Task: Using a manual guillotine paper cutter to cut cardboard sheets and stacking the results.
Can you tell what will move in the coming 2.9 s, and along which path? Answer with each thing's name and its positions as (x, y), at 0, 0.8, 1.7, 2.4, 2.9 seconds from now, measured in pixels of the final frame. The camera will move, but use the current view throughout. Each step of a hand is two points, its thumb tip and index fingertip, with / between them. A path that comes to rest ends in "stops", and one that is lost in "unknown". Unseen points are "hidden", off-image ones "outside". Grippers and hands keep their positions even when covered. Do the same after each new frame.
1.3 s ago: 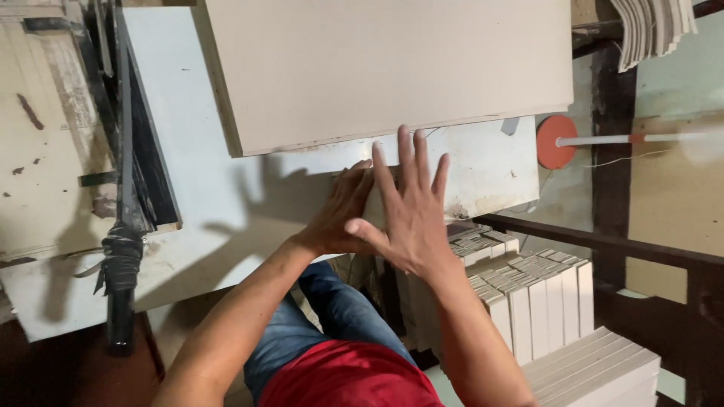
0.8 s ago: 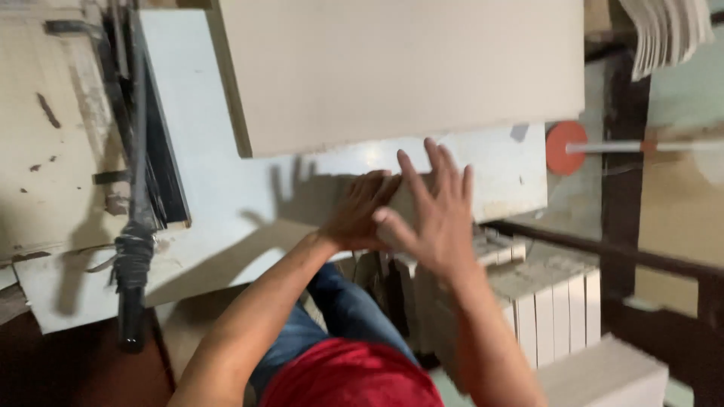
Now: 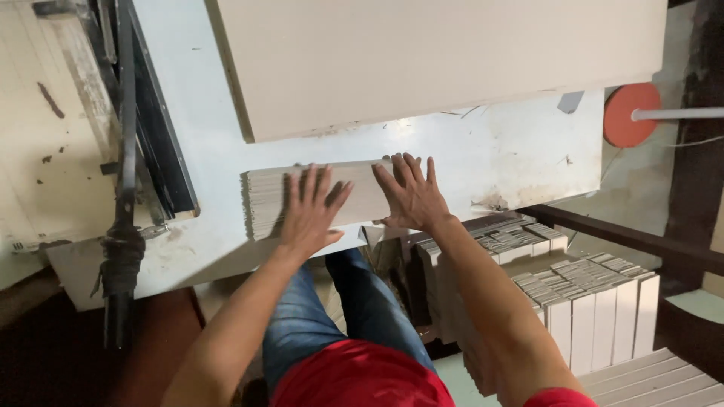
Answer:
stack of gray cardboard strips: (337, 196) (334, 192) (355, 239) (414, 281) (493, 267)
left hand: (338, 231)/(349, 179) (324, 222)/(341, 172) (333, 268)/(365, 230) (353, 288)/(335, 257) (536, 279)/(489, 213)
right hand: (377, 225)/(375, 166) (378, 219)/(376, 163) (422, 230)/(414, 179) (438, 298)/(395, 287) (496, 280)/(504, 247)

